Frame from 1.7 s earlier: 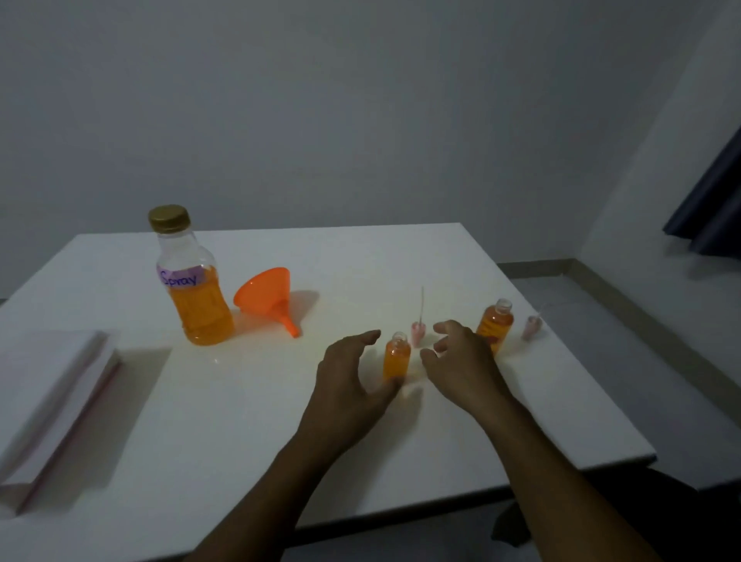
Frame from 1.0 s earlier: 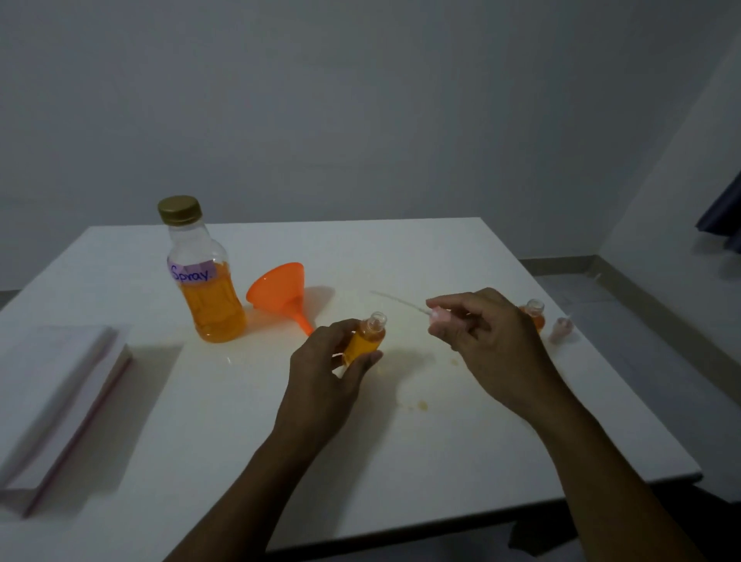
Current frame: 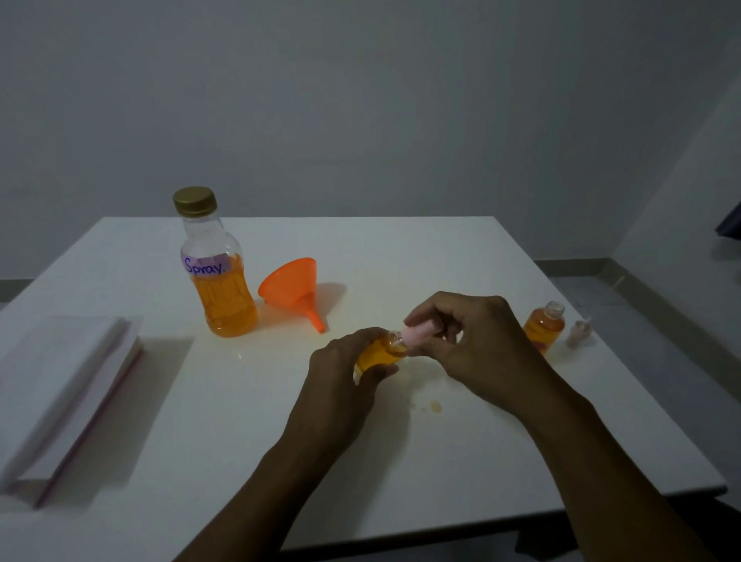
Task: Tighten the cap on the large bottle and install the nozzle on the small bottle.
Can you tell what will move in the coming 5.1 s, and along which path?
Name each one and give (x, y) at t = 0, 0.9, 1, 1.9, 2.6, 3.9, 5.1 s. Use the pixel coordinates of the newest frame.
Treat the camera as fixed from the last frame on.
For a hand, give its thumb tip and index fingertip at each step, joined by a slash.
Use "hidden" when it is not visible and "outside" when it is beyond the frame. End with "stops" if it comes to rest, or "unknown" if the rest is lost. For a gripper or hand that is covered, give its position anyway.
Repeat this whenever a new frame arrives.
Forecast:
small spray bottle of orange liquid: (379, 353) (378, 359) (378, 360) (388, 363) (360, 353) (278, 353) (278, 353)
pink spray nozzle with tube: (416, 335) (417, 335) (418, 334) (430, 339) (378, 323) (270, 321) (270, 321)
taller spray bottle of orange liquid: (543, 328) (543, 328) (543, 328) (543, 328) (543, 328) (543, 328) (351, 363)
pale whitish spray nozzle with tube: (580, 331) (580, 331) (580, 331) (580, 331) (580, 331) (580, 331) (490, 309)
clear spray cap: (574, 341) (574, 341) (574, 341) (574, 341) (574, 341) (574, 341) (513, 310)
pinkish translucent spray cap: (431, 328) (431, 328) (433, 327) (446, 328) (387, 309) (267, 308) (267, 308)
left hand: (394, 362)/(388, 329) (396, 367)/(392, 338) (396, 368)/(392, 337) (403, 373)/(399, 344) (378, 364)/(362, 331) (532, 361)/(515, 320) (373, 378)/(352, 334)
right hand: (404, 339)/(413, 329) (408, 339)/(422, 332) (408, 342)/(423, 326) (414, 349)/(417, 329) (394, 354)/(400, 317) (591, 358)/(611, 353) (484, 317)/(475, 297)

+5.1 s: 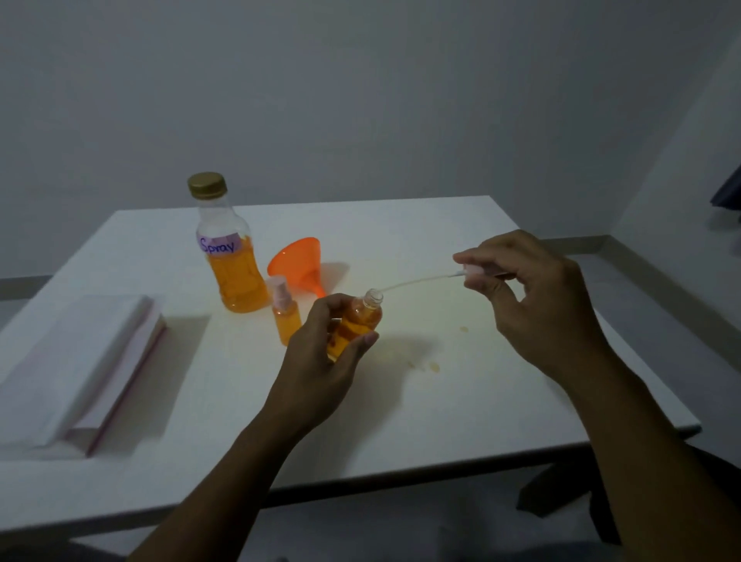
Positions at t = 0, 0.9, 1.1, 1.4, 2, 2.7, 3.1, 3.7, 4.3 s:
taller spray bottle of orange liquid: (354, 323) (381, 334) (387, 332) (388, 332) (387, 324) (381, 323) (391, 321) (379, 344) (368, 346)
pale whitish spray nozzle with tube: (477, 271) (425, 307) (429, 306) (427, 309) (426, 300) (406, 295) (406, 290) (388, 319) (374, 325)
clear spray cap: (498, 271) (441, 301) (442, 300) (444, 302) (440, 295) (487, 267) (529, 278) (539, 293) (535, 291)
left hand: (374, 336)/(354, 300) (408, 347)/(399, 306) (409, 347)/(400, 306) (412, 349)/(403, 307) (407, 341)/(391, 300) (405, 341)/(387, 290) (412, 342)/(406, 264) (407, 331)/(404, 287) (393, 336)/(388, 300)
right hand: (471, 278)/(462, 260) (406, 325)/(415, 269) (416, 312)/(435, 309) (414, 318)/(435, 312) (411, 306)/(418, 296) (477, 264)/(474, 255) (522, 270)/(521, 264) (525, 288)/(527, 282) (523, 286)/(523, 278)

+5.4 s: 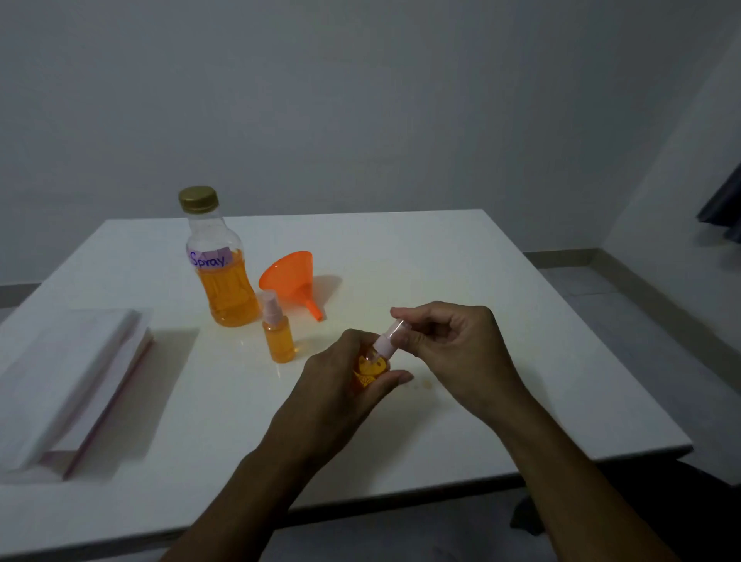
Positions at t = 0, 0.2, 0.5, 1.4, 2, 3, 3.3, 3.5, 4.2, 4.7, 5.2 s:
small spray bottle of orange liquid: (279, 341) (279, 341) (279, 341) (279, 341) (310, 346) (376, 363) (372, 370) (378, 376) (371, 371) (365, 367) (307, 362)
pink spray nozzle with tube: (271, 311) (271, 311) (271, 311) (271, 311) (318, 318) (377, 324) (376, 338) (388, 350) (379, 339) (385, 341) (321, 337)
taller spray bottle of orange liquid: (370, 367) (363, 367) (282, 360) (201, 345) stops
pale whitish spray nozzle with tube: (388, 343) (380, 341) (276, 308) (184, 310) stops
clear spray cap: (399, 329) (390, 329) (276, 291) (178, 298) stops
pinkish translucent spray cap: (267, 298) (267, 298) (267, 298) (267, 298) (324, 302) (492, 287) (511, 279) (511, 279) (456, 304) (396, 328) (326, 322)
left hand: (409, 382)/(387, 344) (400, 376)/(380, 339) (299, 324)/(290, 308) (199, 310)/(163, 278) (339, 353)/(329, 305) (390, 359)/(378, 294) (404, 354)/(398, 314) (408, 355)/(407, 329) (391, 349)/(389, 343) (395, 370)/(392, 339) (325, 359)/(318, 335)
right hand: (396, 335)/(395, 311) (394, 333)/(388, 304) (370, 361)/(358, 336) (287, 351)/(290, 323) (317, 306)/(320, 300) (491, 289)/(486, 275) (503, 282)/(497, 269) (501, 282)/(498, 270) (440, 312)/(438, 292) (394, 336)/(395, 313) (377, 353)/(360, 328)

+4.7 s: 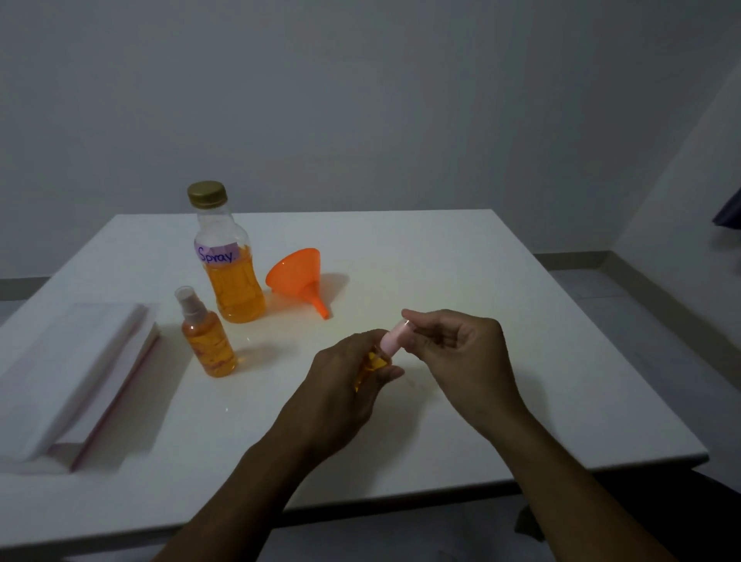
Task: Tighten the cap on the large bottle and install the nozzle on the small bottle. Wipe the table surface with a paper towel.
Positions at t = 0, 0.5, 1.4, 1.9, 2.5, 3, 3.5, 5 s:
small spray bottle of orange liquid: (372, 366) (314, 360) (209, 385) stops
pink spray nozzle with tube: (393, 341) (328, 335) (192, 353) stops
pinkish translucent spray cap: (404, 328) (334, 319) (186, 341) stops
white paper towel: (72, 371) (72, 371) (72, 371) (104, 342) (80, 328) (180, 383) (407, 393) (358, 364)
left hand: (402, 370)/(399, 339) (332, 358)/(324, 333) (150, 370)/(131, 348) (68, 389)/(37, 433) (1, 365)/(12, 373) (96, 400)/(151, 382) (357, 389)/(362, 356) (314, 391)/(307, 352)
right hand: (402, 335)/(404, 312) (384, 352)/(367, 327) (335, 428)/(320, 396) (335, 428)/(320, 399) (335, 428)/(320, 397) (317, 418)/(311, 359) (448, 380)/(440, 345) (396, 382)/(364, 362)

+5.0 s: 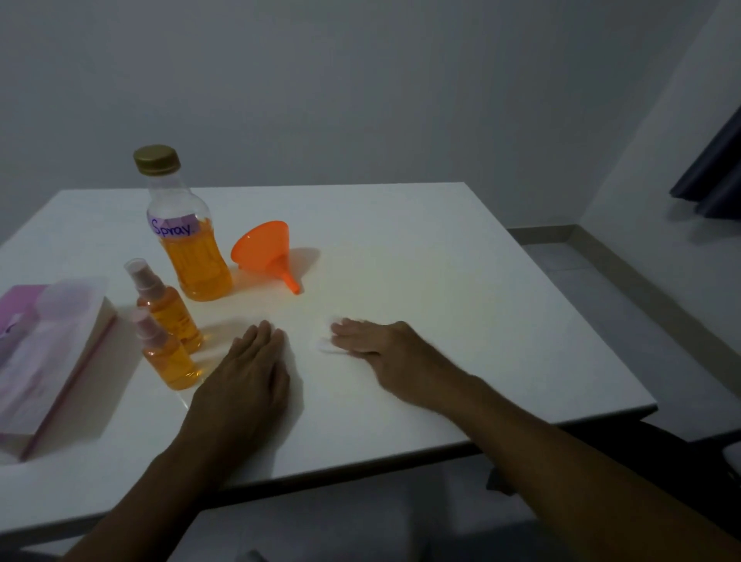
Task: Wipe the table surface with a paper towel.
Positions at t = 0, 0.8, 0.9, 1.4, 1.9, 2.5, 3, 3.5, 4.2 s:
white paper towel: (332, 340) (302, 345) (302, 383) (433, 288) (495, 301) (513, 307) (529, 313) (436, 304) hidden
right hand: (368, 353)/(337, 335) (345, 357)/(301, 329) (373, 389)/(315, 368) (456, 308)/(446, 281) (528, 320)/(506, 295) (317, 347)/(300, 303) (551, 339)/(548, 305) (479, 328)/(461, 287) (410, 387)/(368, 334)

